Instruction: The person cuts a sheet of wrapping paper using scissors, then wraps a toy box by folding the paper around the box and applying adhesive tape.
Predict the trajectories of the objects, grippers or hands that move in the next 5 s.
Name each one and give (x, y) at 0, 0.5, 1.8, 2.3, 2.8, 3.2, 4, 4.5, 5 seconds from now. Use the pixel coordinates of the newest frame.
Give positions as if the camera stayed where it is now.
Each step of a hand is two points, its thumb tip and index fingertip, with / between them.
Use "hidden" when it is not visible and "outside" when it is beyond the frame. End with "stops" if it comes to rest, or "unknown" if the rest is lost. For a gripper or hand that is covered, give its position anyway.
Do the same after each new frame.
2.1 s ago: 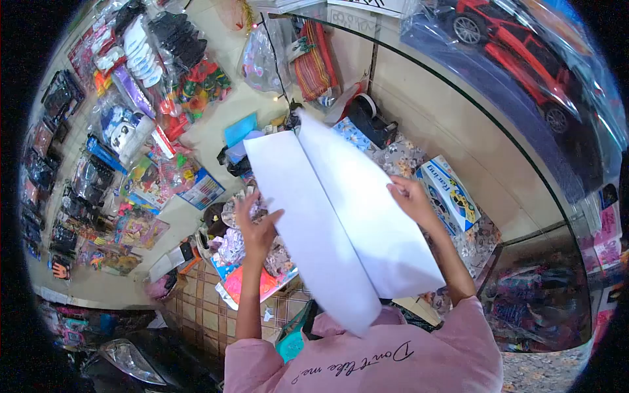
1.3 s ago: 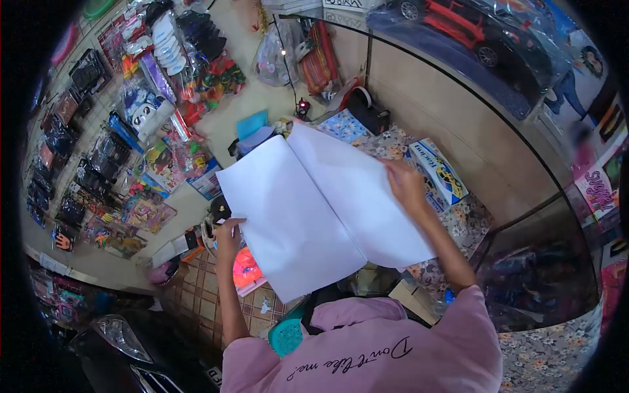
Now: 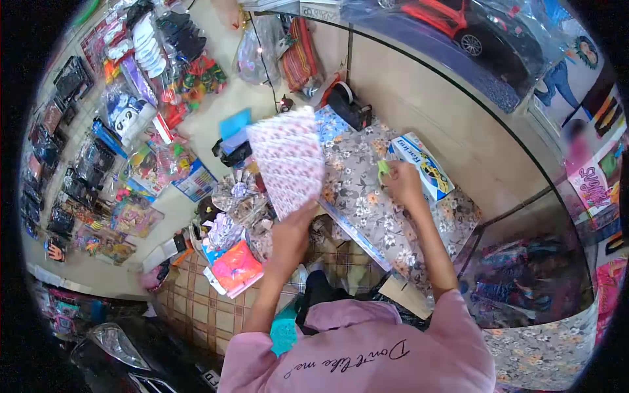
white floral wrapping paper: (288, 162) (328, 196) (352, 155) (349, 159) (351, 165) (353, 175) (351, 184) (358, 185) (372, 188)
Racing toy box: (425, 166) (425, 166) hidden (430, 178) (454, 178) (415, 161) (379, 165) (385, 164) (396, 131)
green-handled scissors: (383, 171) (332, 135) hidden hidden hidden hidden hidden hidden hidden
left hand: (304, 226)/(315, 212) (358, 243)/(366, 232) (372, 232)/(373, 196) (363, 225)/(378, 204) (367, 227)/(385, 211) (390, 241)/(406, 225) (391, 257)/(399, 248) (395, 259)/(405, 247) (356, 230)/(373, 212)
right hand: (385, 179)/(387, 170) (342, 139)/(340, 135) (419, 178)/(427, 169) (437, 173)/(446, 159) (454, 200)/(475, 174) (428, 202)/(449, 158) (359, 189)/(387, 166) (381, 194)/(397, 164) (408, 153)/(411, 125)

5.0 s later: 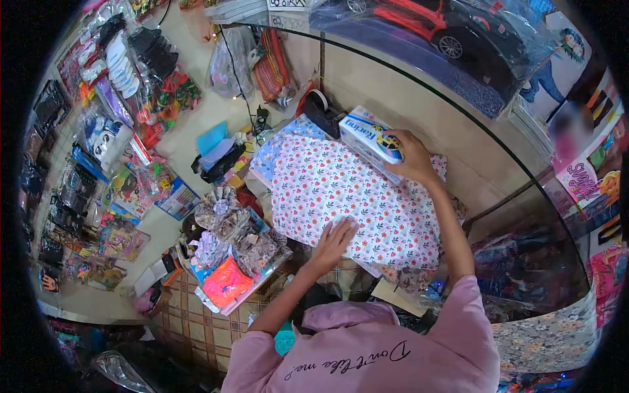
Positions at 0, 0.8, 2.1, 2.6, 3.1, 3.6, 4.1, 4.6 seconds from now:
white floral wrapping paper: (354, 201) (324, 214) (278, 219) (257, 227) (239, 227) (307, 203) (314, 208) (356, 178)
Racing toy box: (374, 142) (386, 147) (386, 147) (386, 147) (386, 147) (386, 147) (386, 147) hidden
green-handled scissors: hidden (311, 148) hidden (310, 146) (323, 159) (344, 191) (409, 211) (472, 237)
left hand: (341, 245)/(356, 225) (236, 225)/(240, 212) (225, 235)/(227, 231) (213, 251)/(216, 247) (230, 231)/(230, 227) (309, 192)/(307, 193) (267, 185)/(272, 182) (227, 151)/(229, 157)
right hand: (388, 163)/(389, 134) (375, 160)/(367, 154) (332, 142)/(333, 131) (313, 157)/(316, 153) (325, 162)/(326, 151) (326, 203)/(333, 179) (390, 206)/(403, 193) (463, 226)/(473, 226)

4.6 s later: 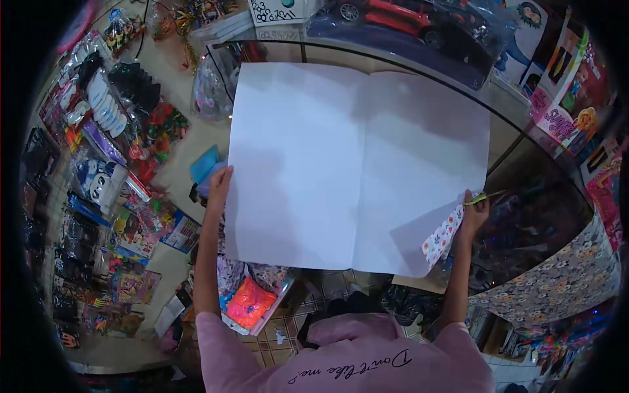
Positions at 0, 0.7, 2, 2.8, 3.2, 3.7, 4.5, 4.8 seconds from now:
white floral wrapping paper: (360, 169) (365, 181) (363, 191) (376, 197) (376, 197) (378, 199) (379, 204) (381, 206)
green-handled scissors: (479, 198) (469, 193) (376, 310) (409, 270) (409, 271) (403, 311) (391, 300) (392, 300)
left hand: (230, 168)/(233, 175) (334, 256)/(355, 240) (351, 271)/(357, 251) (381, 294)/(372, 284) (377, 277)/(369, 264) (381, 280)/(370, 267) (381, 295)/(376, 280) (377, 292)/(381, 272)
right hand: (468, 192)/(477, 190) (463, 203)/(483, 187) (369, 310)/(376, 296) (398, 271)/(402, 265) (399, 276)/(404, 267) (398, 315)/(395, 303) (386, 302)/(382, 306) (388, 303)/(384, 305)

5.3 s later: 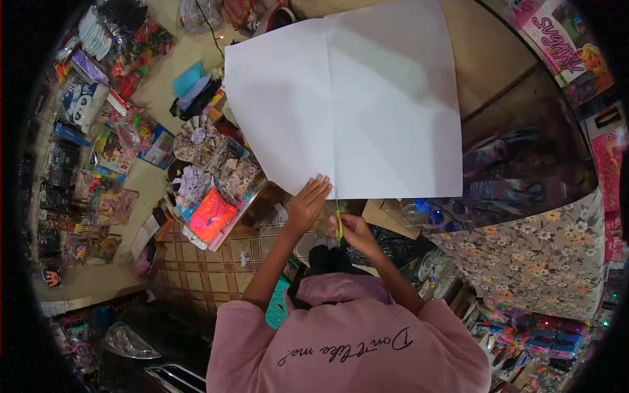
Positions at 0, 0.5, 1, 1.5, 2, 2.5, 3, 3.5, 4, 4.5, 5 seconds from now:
green-handled scissors: (338, 218) (339, 219) (340, 219) (341, 216) (342, 213) (344, 215) (346, 213) (351, 224) (358, 225) (351, 214) (351, 212)
left hand: (323, 197)/(329, 185) (325, 200)/(332, 187) (325, 200)/(333, 187) (328, 201)/(335, 187) (331, 204)/(338, 190) (331, 206)/(337, 193) (332, 208)/(340, 195) (334, 210)/(344, 197) (334, 212)/(340, 200) (338, 214)/(343, 204) (341, 214)/(343, 207)
right hand: (331, 220)/(329, 223) (331, 221)/(327, 223) (333, 221)/(329, 224) (334, 221)/(333, 225) (336, 219)/(353, 210) (339, 219)/(353, 213) (340, 218)/(356, 224) (345, 229)/(356, 234) (350, 220)/(355, 227) (344, 214)/(355, 220) (343, 213)/(358, 220)

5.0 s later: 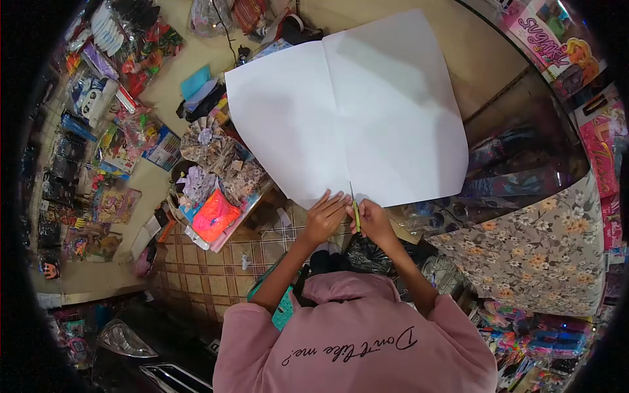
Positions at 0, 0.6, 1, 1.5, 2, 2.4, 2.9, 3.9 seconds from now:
green-handled scissors: (355, 209) (357, 204) (356, 200) (355, 197) (354, 192) (354, 192) (353, 191) (353, 185)
left hand: (345, 211)/(347, 205) (344, 212)/(347, 206) (343, 212)/(347, 204) (343, 213)/(349, 204) (343, 216)/(347, 194) (338, 210)/(341, 168) (337, 210)/(345, 173) (342, 209)/(345, 178)
right hand: (348, 210)/(362, 217) (350, 207)/(364, 211) (350, 203)/(363, 207) (347, 199)/(362, 203) (348, 196)/(364, 199) (346, 196)/(363, 200) (346, 191)/(359, 194) (346, 184)/(364, 189)

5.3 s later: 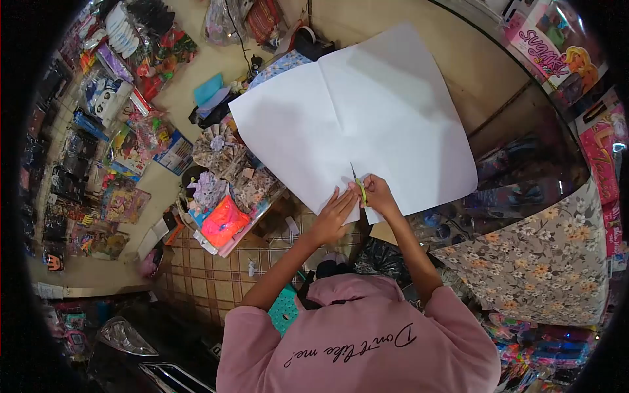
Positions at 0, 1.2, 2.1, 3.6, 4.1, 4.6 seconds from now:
left hand: (348, 223)/(356, 194) (352, 228)/(360, 198) (337, 133)/(341, 115) (343, 144)/(348, 127) unknown

